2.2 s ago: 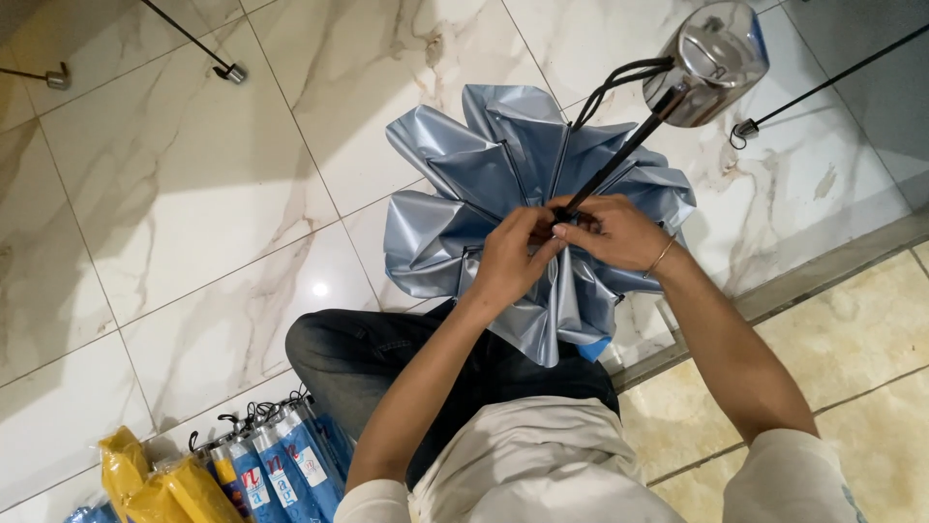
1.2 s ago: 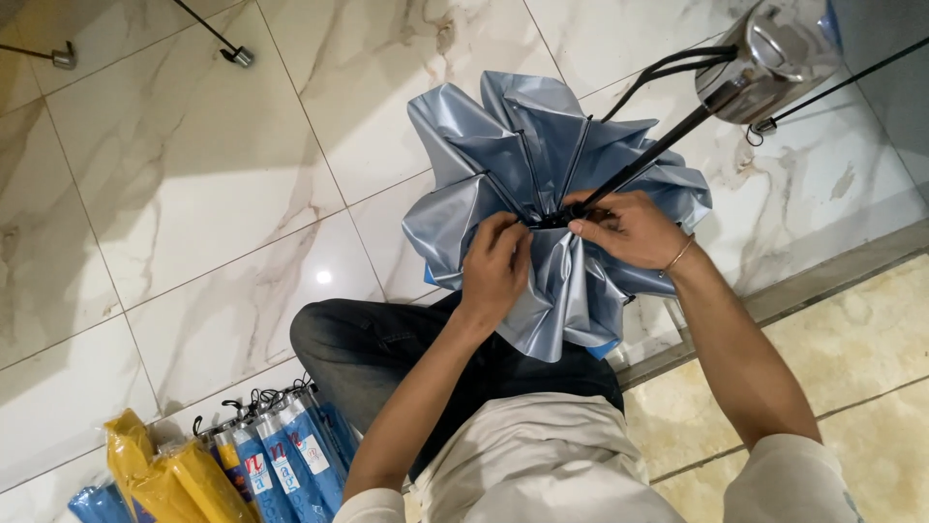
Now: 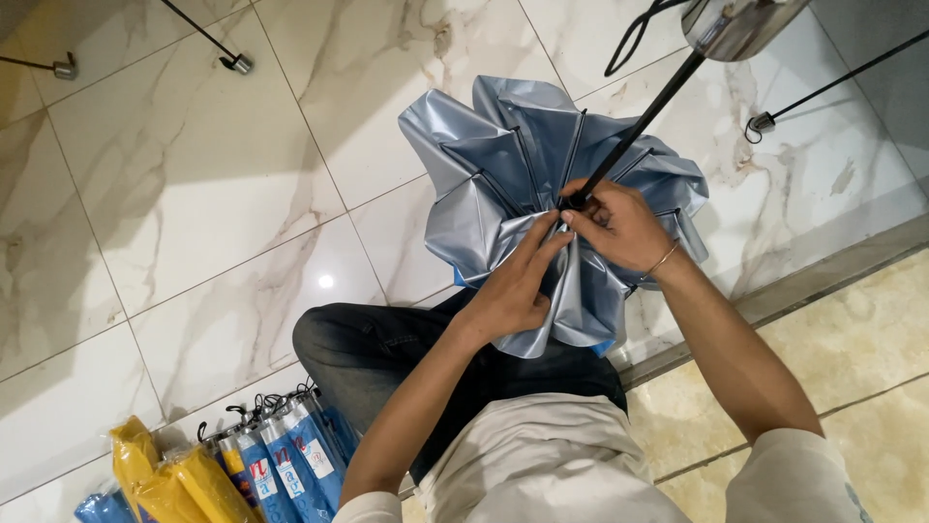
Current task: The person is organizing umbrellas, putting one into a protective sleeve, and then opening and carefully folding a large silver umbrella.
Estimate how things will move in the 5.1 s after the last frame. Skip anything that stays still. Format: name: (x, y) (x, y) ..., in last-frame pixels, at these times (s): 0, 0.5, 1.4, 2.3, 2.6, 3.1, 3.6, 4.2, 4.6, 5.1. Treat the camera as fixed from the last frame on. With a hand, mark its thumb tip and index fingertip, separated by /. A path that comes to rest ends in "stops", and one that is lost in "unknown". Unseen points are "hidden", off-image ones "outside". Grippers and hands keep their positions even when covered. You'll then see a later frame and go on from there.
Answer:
left hand: (538, 290)/(572, 230) (527, 288)/(557, 250) (545, 292)/(539, 268) (520, 291)/(511, 280) (506, 298)/(502, 293) (499, 288)/(491, 283) (487, 284)/(490, 275) (517, 298)/(524, 299) (540, 319)/(530, 285) (535, 354)/(555, 320)
right hand: (569, 213)/(562, 190) (566, 203)/(561, 189) (562, 203)/(555, 194) (570, 197)/(563, 190) (566, 198)/(561, 192) (566, 198)/(560, 191) (568, 197)/(563, 191) (572, 195)/(566, 187) (573, 198)/(567, 191) (582, 199)/(576, 188)

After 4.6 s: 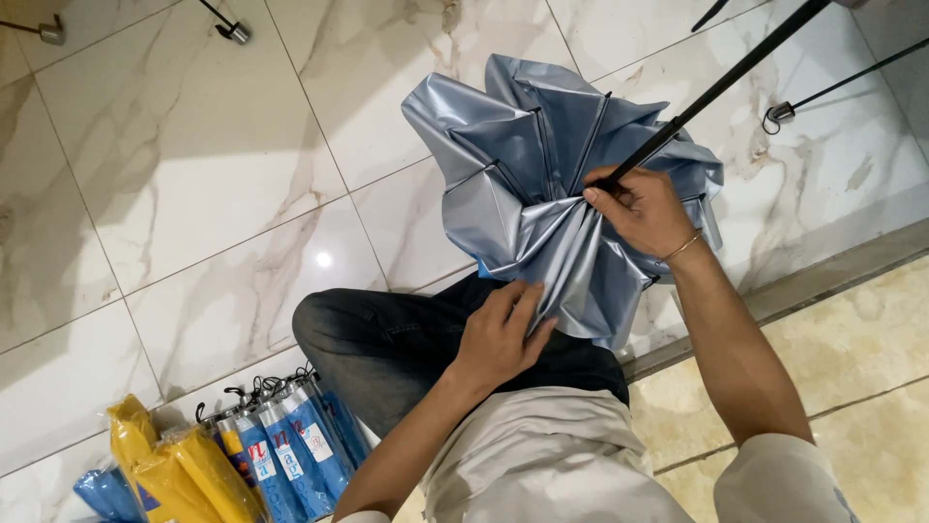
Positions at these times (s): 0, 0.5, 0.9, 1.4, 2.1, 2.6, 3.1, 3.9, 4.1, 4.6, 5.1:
silver folding umbrella: (578, 193) (580, 196) (556, 221) (562, 223) (580, 220) (582, 217) (583, 220) (586, 215) (586, 217) (591, 207) (594, 198)
left hand: (551, 315)/(543, 281) (544, 350)/(567, 316) (496, 257)/(492, 230) (534, 235)/(527, 217) (537, 268)/(568, 211) (533, 282)/(566, 211) (518, 303)/(562, 221) (540, 313)/(575, 213) (551, 306)/(581, 223) (553, 314)/(560, 289) (532, 300)/(525, 304)
right hand: (590, 189)/(584, 181) (599, 190)/(593, 179) (593, 214)/(580, 201) (593, 224)/(581, 209) (586, 221)/(582, 197) (586, 223)/(591, 193) (590, 214)/(594, 196) (581, 215)/(582, 200) (583, 210)/(583, 200) (597, 187)/(604, 178) (601, 169)/(606, 164)

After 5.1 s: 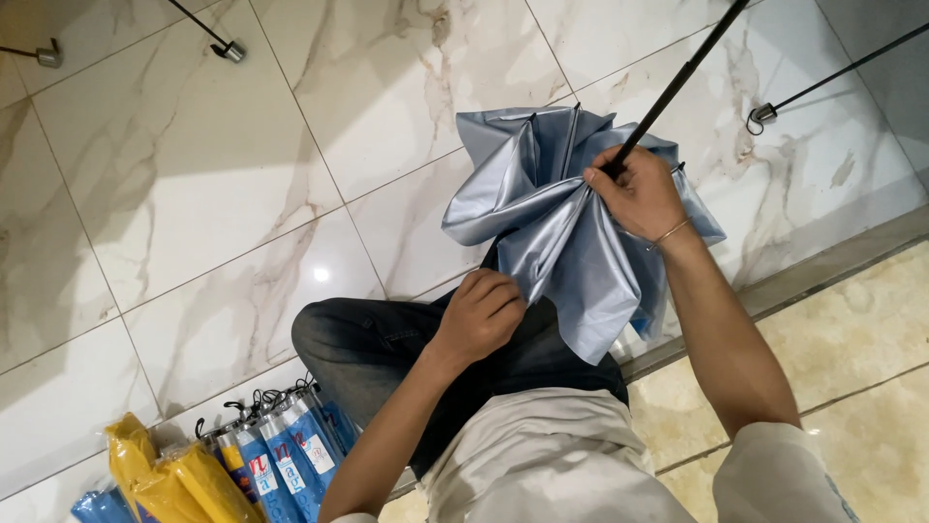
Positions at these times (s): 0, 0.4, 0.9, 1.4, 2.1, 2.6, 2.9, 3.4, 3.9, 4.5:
left hand: (529, 301)/(522, 306) (517, 294)/(517, 291) (527, 298)/(524, 302) (490, 291)/(499, 287) (507, 253)/(509, 248) (507, 262)/(492, 248) (481, 274)/(480, 268) (491, 243)/(496, 238) (495, 280)/(490, 272) (501, 287)/(490, 271)

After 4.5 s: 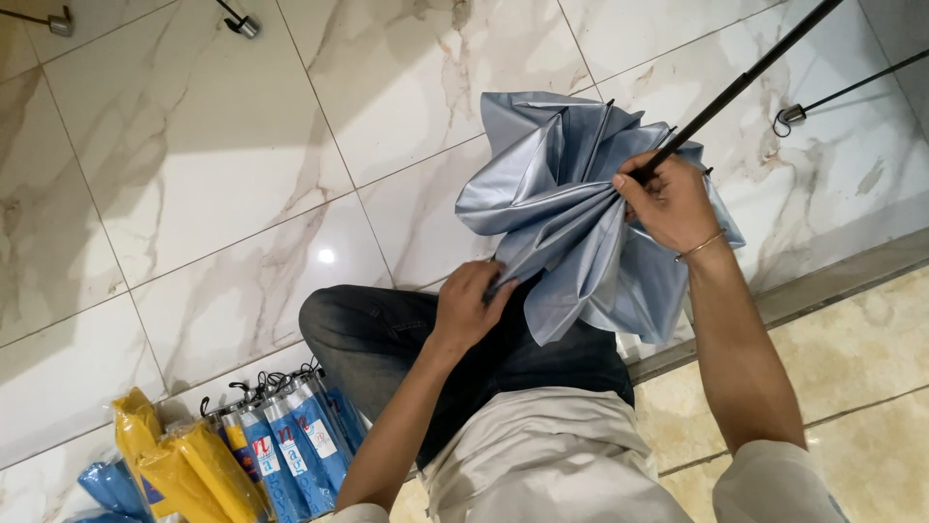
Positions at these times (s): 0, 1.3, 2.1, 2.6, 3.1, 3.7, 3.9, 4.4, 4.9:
silver folding umbrella: (601, 199) (598, 198) (602, 200) (600, 200) (590, 202) (577, 225) (580, 227) (584, 223) (592, 223)
left hand: (514, 282)/(504, 264) (556, 295)/(549, 298) (581, 309)/(557, 263) (564, 304)/(545, 283) (626, 348)/(631, 325) (524, 235)/(519, 228) (535, 243)/(543, 231) (578, 248)/(596, 228) (565, 271)/(608, 237)
right hand: (620, 177)/(621, 173) (606, 183)/(609, 175) (606, 189)/(607, 179) (606, 190)/(610, 177) (607, 202)/(610, 187) (612, 233)/(609, 218) (612, 235)/(608, 221) (611, 240)/(602, 216) (607, 231)/(608, 211)

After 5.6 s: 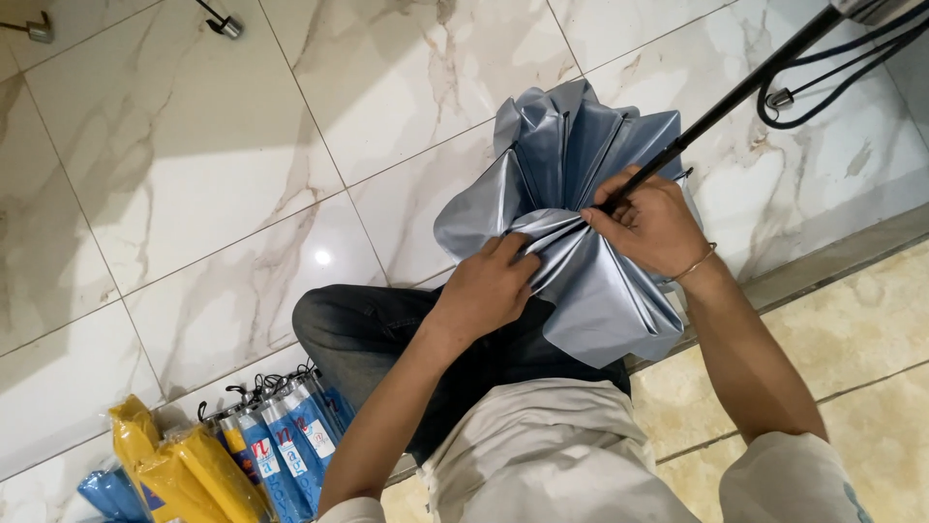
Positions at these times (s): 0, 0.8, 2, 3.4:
left hand: (525, 286)/(532, 266) (528, 295)/(514, 284) (516, 302)/(522, 301) (502, 278)/(513, 283)

